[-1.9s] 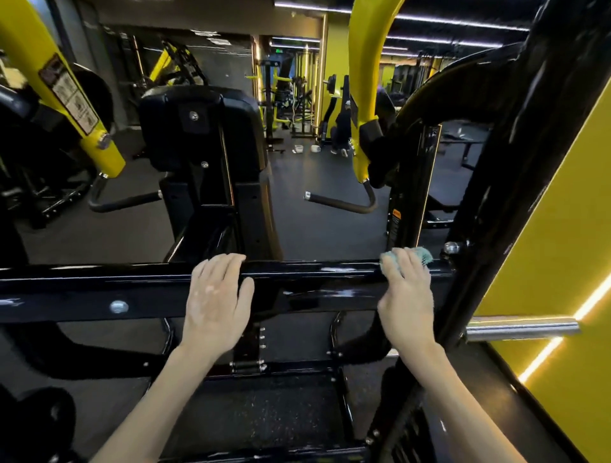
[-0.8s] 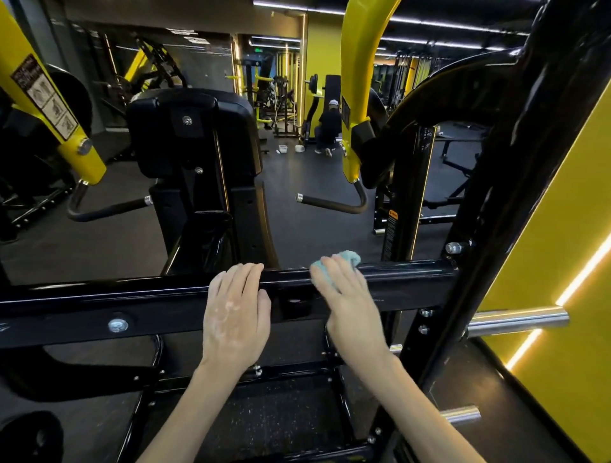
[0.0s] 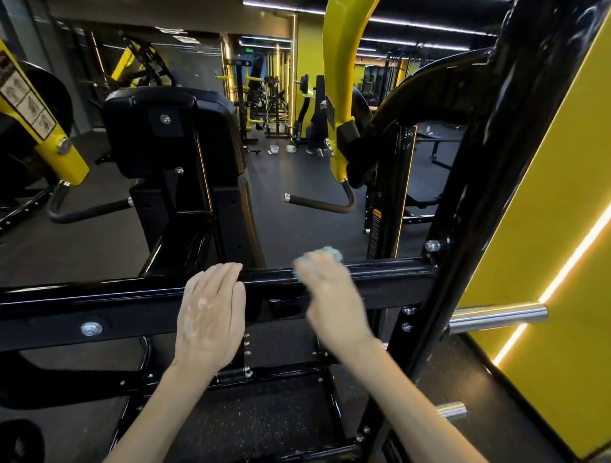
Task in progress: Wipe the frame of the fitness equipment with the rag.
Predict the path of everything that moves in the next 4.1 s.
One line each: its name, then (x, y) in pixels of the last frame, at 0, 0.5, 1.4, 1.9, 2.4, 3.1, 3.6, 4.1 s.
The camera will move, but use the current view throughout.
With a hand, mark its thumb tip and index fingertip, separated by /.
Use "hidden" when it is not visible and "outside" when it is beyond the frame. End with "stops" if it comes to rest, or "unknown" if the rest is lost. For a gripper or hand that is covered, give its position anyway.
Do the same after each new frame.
teal cleaning rag: (320, 260) (334, 262) (376, 260) (308, 268) (419, 275) (279, 297) (393, 288) (346, 290)
right hand: (324, 301)/(301, 274) (328, 300)/(316, 267) (369, 293)/(354, 274) (310, 294)/(290, 269) (411, 300)/(420, 260) (293, 328)/(269, 297) (384, 307)/(384, 284) (362, 312)/(339, 291)

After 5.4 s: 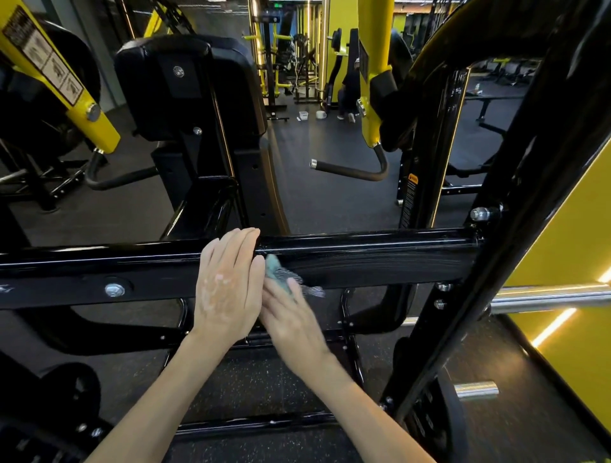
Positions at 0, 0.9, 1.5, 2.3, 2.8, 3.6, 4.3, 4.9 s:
teal cleaning rag: (282, 275) (273, 269) (313, 261) (314, 238) (132, 244) (99, 256) (36, 288) (61, 290)
left hand: (253, 251)/(251, 232) (237, 263)/(225, 230) (57, 287)/(52, 251) (56, 288)/(57, 252) (55, 287)/(54, 251) outside outside outside
right hand: (267, 307)/(256, 288) (272, 305)/(254, 267) (301, 282)/(310, 250) (322, 280)/(301, 246) (139, 294)/(109, 264) (94, 292)/(78, 253) (25, 306)/(38, 277) (63, 317)/(41, 283)

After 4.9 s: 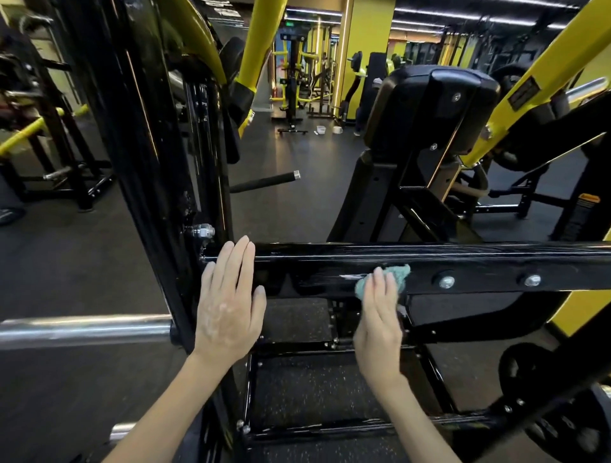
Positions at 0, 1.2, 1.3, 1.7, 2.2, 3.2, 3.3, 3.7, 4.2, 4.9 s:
teal cleaning rag: (383, 282) (298, 285) (307, 293) (317, 315) (330, 323) (435, 287) (430, 285) (390, 279) (326, 275) (246, 271)
left hand: (253, 282)/(243, 243) (271, 294)/(268, 253) (289, 302)/(295, 262) (303, 305)/(310, 279) (312, 298)/(323, 284) (227, 284)/(209, 239) (224, 283)/(204, 237) (212, 281)/(191, 240) (204, 284)/(184, 241) (192, 288)/(180, 239)
right hand: (373, 306)/(374, 275) (303, 309)/(295, 276) (307, 309)/(306, 275) (341, 293)/(329, 279) (350, 313)/(336, 297) (419, 293)/(440, 278) (416, 295)/(447, 271) (364, 283)/(412, 266) (323, 296)/(343, 269) (272, 309)/(252, 258)

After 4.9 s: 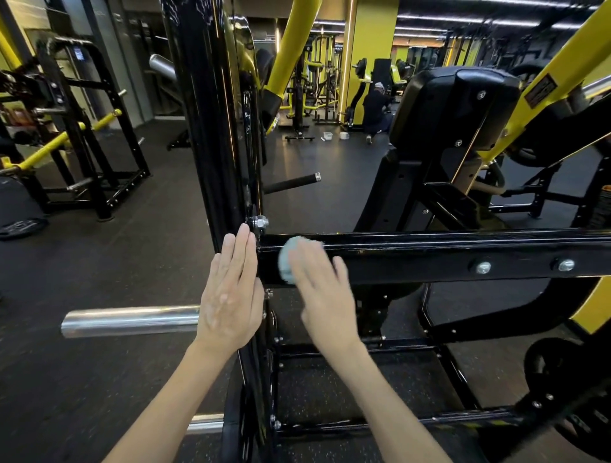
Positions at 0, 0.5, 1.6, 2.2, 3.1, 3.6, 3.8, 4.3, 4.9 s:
teal cleaning rag: (295, 260) (269, 249) (364, 244) (388, 248) (578, 270) outside outside outside outside
left hand: (250, 274)/(241, 229) (245, 277)/(241, 230) (249, 279)/(245, 230) (286, 276)/(283, 231) (541, 248)/(565, 239) outside outside outside outside
right hand: (320, 294)/(301, 248) (278, 283)/(265, 236) (372, 270)/(370, 240) (412, 288)/(395, 243) (603, 250)/(554, 239) outside outside outside outside

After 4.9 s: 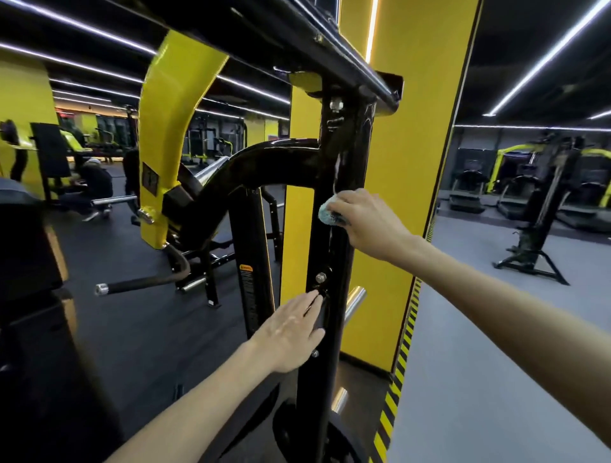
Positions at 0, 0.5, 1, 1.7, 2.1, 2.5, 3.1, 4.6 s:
teal cleaning rag: (333, 212) (334, 166) (340, 179) (338, 204) (341, 147) (331, 226) (327, 240) (338, 133)
left hand: (322, 325)/(319, 288) (316, 260)/(310, 225) (317, 177)/(308, 145) (316, 179)/(306, 144) stops
right hand: (352, 222)/(330, 210) (362, 180)/(337, 163) (340, 205)/(340, 176) (359, 226)/(339, 200) (361, 170)/(344, 138) (346, 238)/(332, 224) (340, 257)/(325, 236) (354, 147)/(343, 126)

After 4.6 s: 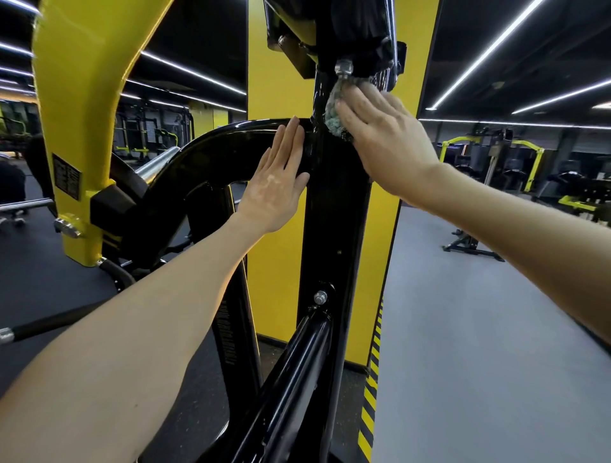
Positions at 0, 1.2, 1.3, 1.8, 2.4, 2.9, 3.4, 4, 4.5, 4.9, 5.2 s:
teal cleaning rag: (341, 110) (328, 222) (326, 260) (326, 251) (440, 219) (399, 147) (382, 98) (365, 185) (368, 181) (368, 110) (357, 246)
left hand: (304, 172)/(294, 128) (303, 173)/(293, 127) (304, 174)/(294, 127) (302, 174)/(293, 127) (379, 184)/(374, 162) (369, 164)/(362, 120) (365, 105)/(379, 45) (378, 98)/(381, 47) (357, 90)/(378, 44) (367, 84)/(381, 31) (362, 88)/(378, 33)
right hand: (364, 128)/(347, 100) (345, 242)/(327, 220) (346, 282)/(323, 260) (344, 266)/(322, 252) (457, 211)/(423, 207) (401, 171)/(403, 142) (384, 130)/(376, 86) (368, 190)/(365, 178) (375, 186)/(365, 177) (368, 138)/(367, 106) (369, 249)/(350, 252)

